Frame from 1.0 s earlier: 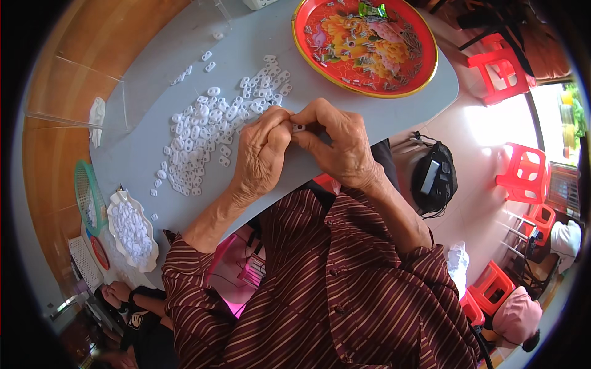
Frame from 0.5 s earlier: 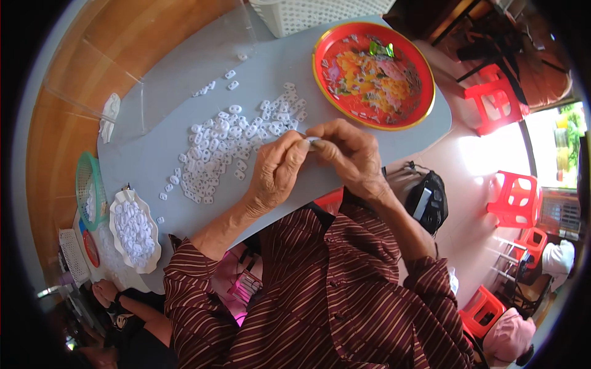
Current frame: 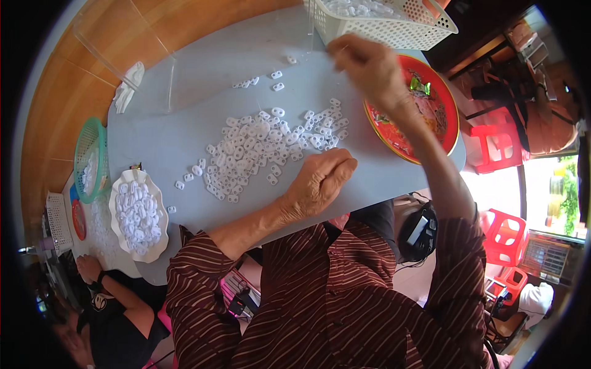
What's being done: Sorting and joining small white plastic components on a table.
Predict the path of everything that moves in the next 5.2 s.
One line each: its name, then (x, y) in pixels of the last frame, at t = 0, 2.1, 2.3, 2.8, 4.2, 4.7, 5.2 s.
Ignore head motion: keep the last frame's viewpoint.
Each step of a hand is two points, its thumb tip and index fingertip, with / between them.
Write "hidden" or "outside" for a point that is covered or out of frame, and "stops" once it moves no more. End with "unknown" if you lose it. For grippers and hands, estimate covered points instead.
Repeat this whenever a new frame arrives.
left hand: (350, 163)/(347, 172) (360, 175)/(362, 179) (360, 177)/(361, 179) (360, 178)/(361, 180) (360, 168)/(360, 176) (360, 170)/(358, 176) (362, 174)/(360, 178)
right hand: (337, 54)/(332, 49) (428, 120)/(425, 115) (411, 113)/(408, 109) (422, 119)/(422, 114) (390, 167)/(383, 159) (377, 174)/(373, 170) (379, 176)/(380, 163)

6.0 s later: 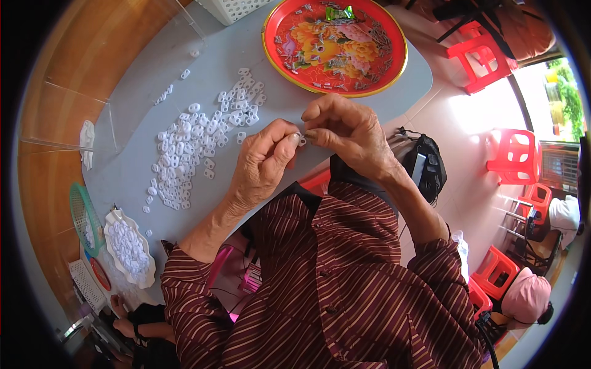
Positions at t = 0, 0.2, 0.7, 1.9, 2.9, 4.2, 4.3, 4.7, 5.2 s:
small white plastic cap: (194, 108) (194, 108) (194, 108) (194, 108) (196, 95) (294, 118) (297, 117) (299, 122) (299, 122)
left hand: (295, 135)/(296, 140) (296, 138)/(296, 140) (296, 138)/(296, 142) (297, 139)/(298, 136) (194, 101)/(194, 97) (285, 117)/(286, 125) (287, 117)/(286, 122) (293, 119)/(287, 125) (291, 117)/(285, 128)
right hand: (312, 135)/(310, 117) (314, 139)/(311, 122) (313, 136)/(311, 133) (310, 131)/(311, 132) (304, 139)/(308, 137) (307, 135)/(305, 112) stops

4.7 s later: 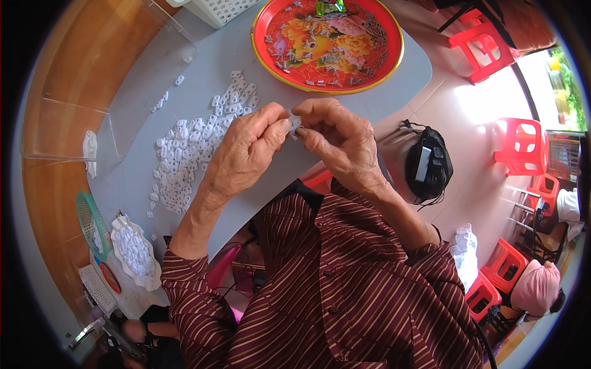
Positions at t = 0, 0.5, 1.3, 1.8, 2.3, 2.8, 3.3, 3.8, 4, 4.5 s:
small white plastic piece with holes: (294, 133) (294, 133) (296, 133) (296, 138) (298, 132) (301, 113) hidden hidden hidden hidden
small white plastic cap: (294, 122) (294, 122) (297, 128) (296, 136) (298, 131) (298, 110) hidden hidden hidden hidden
left hand: (287, 119)/(283, 125) (286, 117)/(280, 128) (284, 121)/(287, 123) (286, 129)/(293, 125) (285, 122)/(292, 126) (297, 134)/(296, 137) (297, 132)/(302, 139) (305, 132)/(305, 138) (307, 131)/(307, 137) (250, 90)/(257, 92)
right hand: (301, 136)/(299, 110) (301, 135)/(299, 111) (296, 145)/(299, 121) (298, 148)/(300, 132) (298, 142)/(300, 128) (308, 105)/(307, 97) outside/(289, 1) (277, 43)/(280, 43) (285, 38)/(284, 37) (288, 96)/(281, 88)

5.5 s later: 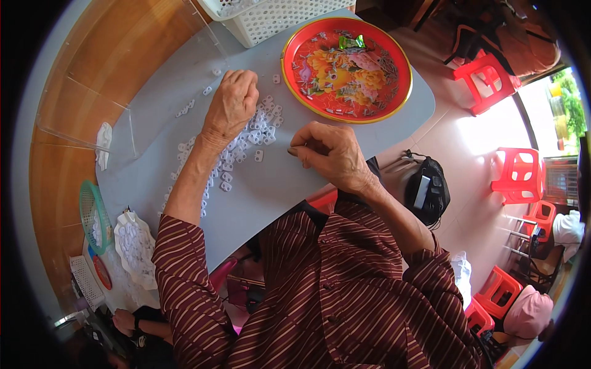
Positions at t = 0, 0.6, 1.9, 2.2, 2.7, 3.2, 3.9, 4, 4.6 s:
small white plastic piece with holes: hidden hidden hidden hidden hidden hidden (272, 94) (272, 94) (293, 139)
left hand: (254, 86)/(253, 84) (264, 89)/(262, 85) (233, 119)/(237, 116) (239, 112)/(243, 103) (244, 99)/(245, 98) (264, 98)/(262, 93) (268, 96)/(265, 95) (268, 96)/(266, 95) (285, 142)/(292, 120)
right hand: (299, 152)/(299, 146) (300, 153)/(300, 148) (304, 152)/(303, 145) (303, 153)/(306, 147) (299, 153)/(303, 147) (300, 153)/(302, 149) (301, 153)/(302, 148) (301, 153)/(302, 148) (303, 144)/(301, 131)

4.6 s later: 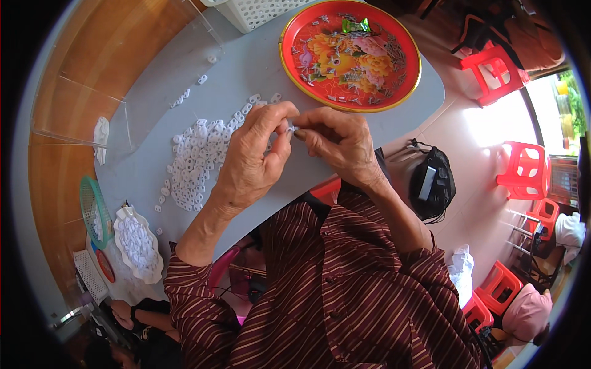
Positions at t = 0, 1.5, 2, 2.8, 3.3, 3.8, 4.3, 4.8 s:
small white plastic piece with holes: (292, 129) (299, 140) stops
left hand: (283, 132)/(290, 109) (292, 143)/(287, 149) (293, 144)/(287, 148) (293, 143)/(288, 148) (294, 144)/(287, 148) (291, 141)/(288, 144) (290, 144)/(287, 145) (291, 145)/(293, 150)
right hand: (303, 134)/(300, 120) (306, 131)/(304, 112) (306, 131)/(304, 114) (306, 131)/(304, 114) (307, 131)/(305, 114) (302, 134)/(302, 119) (297, 136)/(304, 136) (304, 133)/(304, 135)

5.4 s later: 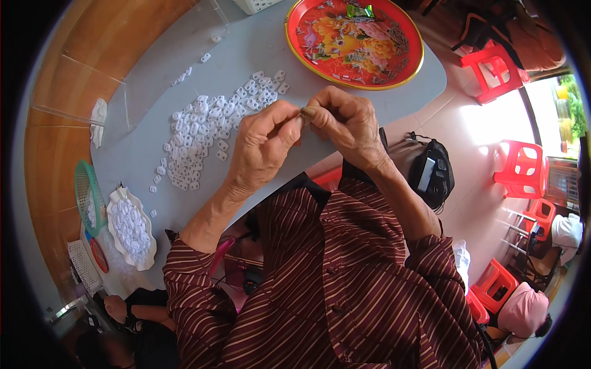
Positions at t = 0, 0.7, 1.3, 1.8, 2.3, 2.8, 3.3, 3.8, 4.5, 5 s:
small white plastic piece with holes: (304, 118) (306, 112) (311, 115) (292, 117) (281, 111) (281, 113) (283, 116) stops
small white plastic cap: hidden hidden (204, 108) (239, 104) (273, 103) (271, 102) (276, 104) (283, 108) (282, 109) (283, 115)
left hand: (299, 120)/(302, 121) (298, 119)/(300, 118) (200, 114)/(201, 103) (229, 107)/(235, 105) (264, 104)/(274, 105) (261, 100)/(269, 109) (268, 100)/(269, 108) (274, 109)/(270, 112) (270, 104)/(267, 114) (270, 111)/(268, 116)
right hand: (308, 109)/(311, 115) (312, 116)/(313, 113) (311, 119)/(313, 114) (296, 118)/(295, 115) (289, 112)/(284, 107) (291, 114)/(284, 104) (290, 116)/(286, 99) (290, 115)/(285, 99) (282, 129)/(282, 99) (282, 133)/(284, 107)

